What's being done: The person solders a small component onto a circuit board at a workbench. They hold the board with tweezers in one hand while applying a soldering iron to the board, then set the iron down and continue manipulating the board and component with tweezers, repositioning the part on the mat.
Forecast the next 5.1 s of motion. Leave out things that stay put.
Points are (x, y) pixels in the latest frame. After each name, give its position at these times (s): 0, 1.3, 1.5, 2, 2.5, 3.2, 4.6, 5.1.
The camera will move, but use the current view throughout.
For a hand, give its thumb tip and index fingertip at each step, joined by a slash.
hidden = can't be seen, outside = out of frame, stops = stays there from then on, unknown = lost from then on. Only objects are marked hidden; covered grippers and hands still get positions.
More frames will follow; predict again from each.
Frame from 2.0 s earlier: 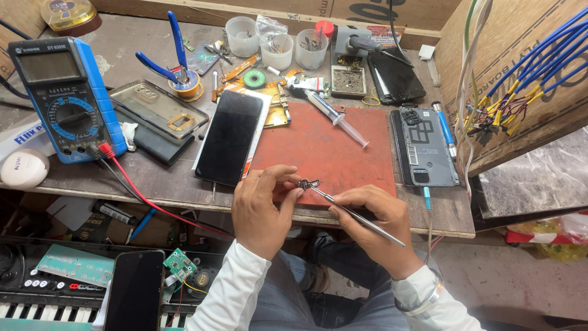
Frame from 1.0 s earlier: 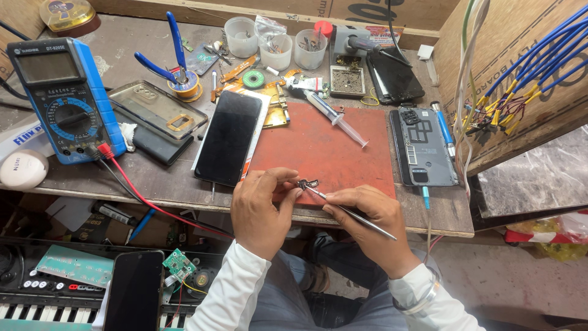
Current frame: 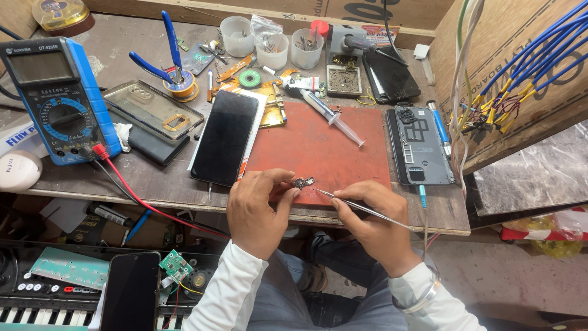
metal tweezers: (362, 208) (365, 206) (364, 204) (365, 205) (366, 210) (364, 218) (363, 231) (366, 230)
right hand: (337, 200)/(339, 193) (337, 201)/(339, 191) (338, 199)/(339, 189) (337, 200)/(337, 191) (338, 204)/(340, 197) (336, 210)/(341, 201) (338, 218)/(344, 210) (342, 218)/(349, 211)

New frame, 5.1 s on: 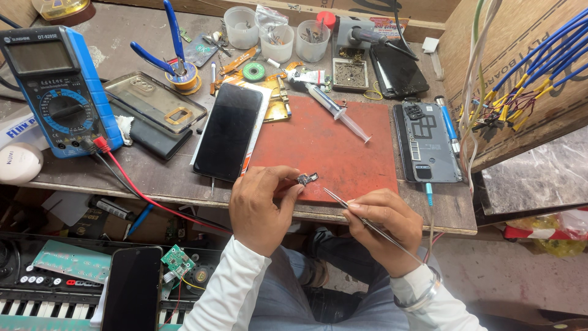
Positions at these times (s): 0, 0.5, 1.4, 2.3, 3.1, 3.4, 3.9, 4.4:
right hand: (346, 213)/(353, 205) (347, 212)/(355, 204) (347, 212)/(355, 204) (346, 210)/(354, 203) (344, 210)/(351, 202) (344, 210)/(351, 201) (345, 207)/(352, 198) (335, 212)/(336, 203)

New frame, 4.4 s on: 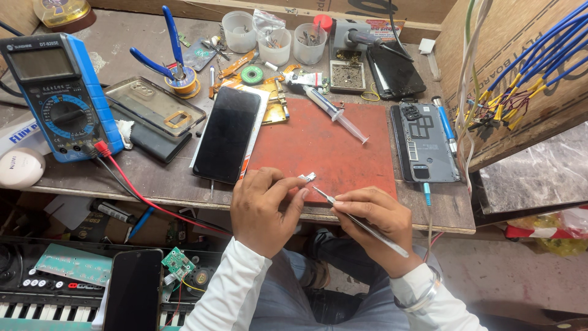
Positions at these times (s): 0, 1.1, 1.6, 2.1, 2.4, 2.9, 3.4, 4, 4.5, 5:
metal tweezers: (360, 222) (358, 222) (358, 221) (359, 221) (359, 221) (360, 222) (360, 220) (358, 221) (377, 260) (383, 246)
left hand: (304, 192)/(301, 181) (295, 190)/(295, 186) (299, 194)/(301, 192) (298, 196)/(301, 193) (298, 196)/(301, 193) (296, 195)/(299, 194) (288, 192)/(290, 188) stops
right hand: (335, 213)/(336, 204) (332, 214)/(333, 205) (332, 211)/(336, 202) (334, 211)/(337, 202) (334, 211)/(338, 202) (333, 212)/(337, 203) (334, 210)/(338, 201) (333, 209)/(338, 202) (344, 261)/(346, 251) (350, 250)/(347, 238)

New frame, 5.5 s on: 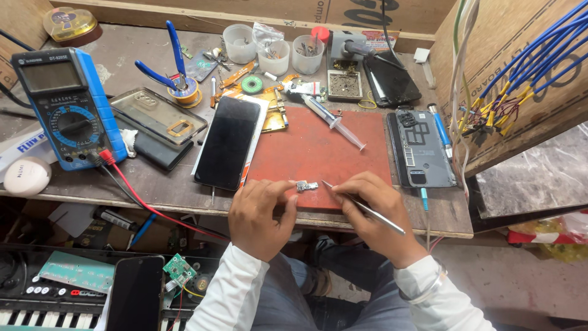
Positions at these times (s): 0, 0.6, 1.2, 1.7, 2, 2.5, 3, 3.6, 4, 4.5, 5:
metal tweezers: (364, 207) (361, 210) (363, 210) (367, 208) (367, 204) (369, 191) (370, 181) (366, 180) (365, 185) (364, 190) (360, 194)
left hand: (294, 196)/(292, 184) (247, 206)/(262, 162) (287, 198)/(288, 191) (290, 199)/(293, 195) (290, 197)/(293, 193) (293, 188)/(296, 184) (293, 178)/(296, 175) (292, 176)/(296, 173) (294, 182)/(297, 178) (294, 185)/(297, 179) (309, 124)/(309, 117)
right hand: (341, 199)/(339, 190) (340, 198)/(338, 191) (341, 199)/(338, 190) (347, 196)/(344, 187) (348, 192)/(346, 184) (351, 177)/(350, 171) (347, 167)/(349, 162) (345, 164)/(347, 159) (347, 170)/(348, 164) (345, 178)/(345, 171) (343, 183)/(343, 174)

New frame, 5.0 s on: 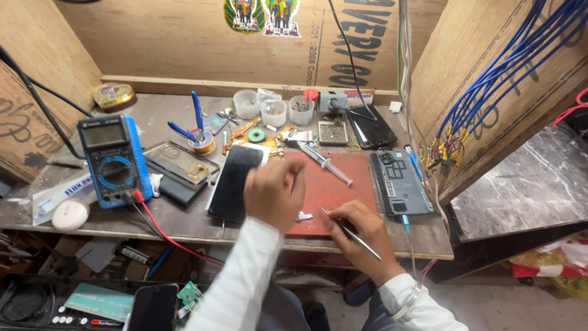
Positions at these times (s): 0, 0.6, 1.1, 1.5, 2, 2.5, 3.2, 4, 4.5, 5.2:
green and white circuit board: (301, 136) (301, 136) (301, 136) (301, 136) (301, 136) (303, 156) (306, 186) (295, 194) stops
flux syringe with blue label: (325, 163) (327, 158) (335, 152) stops
left hand: (301, 172)/(301, 166) (283, 132)/(293, 120) (281, 138)/(288, 128) (266, 134)/(272, 123) (298, 120)/(297, 124) (295, 125)/(297, 125) (296, 195)/(292, 197) (288, 197)/(289, 182) (288, 203)/(281, 165) (287, 201)/(285, 173)
right hand: (334, 223)/(333, 215) (333, 225)/(332, 217) (331, 227)/(331, 219) (330, 228)/(330, 221) (332, 230)/(331, 221) (331, 229)/(331, 221) (330, 235)/(331, 227) (328, 239)/(332, 232) (331, 231)/(332, 227) (330, 231)/(331, 227)

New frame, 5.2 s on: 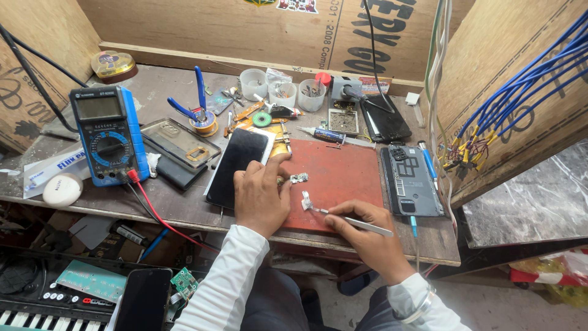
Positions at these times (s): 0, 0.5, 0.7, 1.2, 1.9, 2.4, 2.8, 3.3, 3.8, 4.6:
metal tweezers: (352, 222) (351, 215) (353, 201) (359, 210) (357, 212) (356, 212) (354, 216) (350, 216) (369, 210) (365, 213)
small silver and black circuit board: (306, 201) (307, 193) (312, 183) stops
green and white circuit board: (298, 178) (297, 178) (295, 178) (298, 181) (296, 171) (294, 166) stops
narrow dark circuit board: hidden hidden hidden hidden hidden hidden hidden hidden (319, 179) (329, 203)
left hand: (289, 185)/(289, 156) (289, 185)/(289, 161) (290, 185)/(289, 160) (291, 188)/(295, 164) (291, 178)/(291, 169) (316, 120)/(318, 117) (320, 120)/(322, 116) (318, 112)/(311, 109) (311, 177)/(311, 173) (316, 207)/(320, 195)
right hand: (331, 220)/(332, 215) (332, 212)/(332, 207) (333, 194)/(335, 193) (342, 200)/(345, 197) (338, 202)/(342, 198) (337, 201)/(341, 198) (338, 203)/(341, 201) (334, 203)/(337, 202) (351, 195)/(347, 185) (341, 207)/(344, 205)

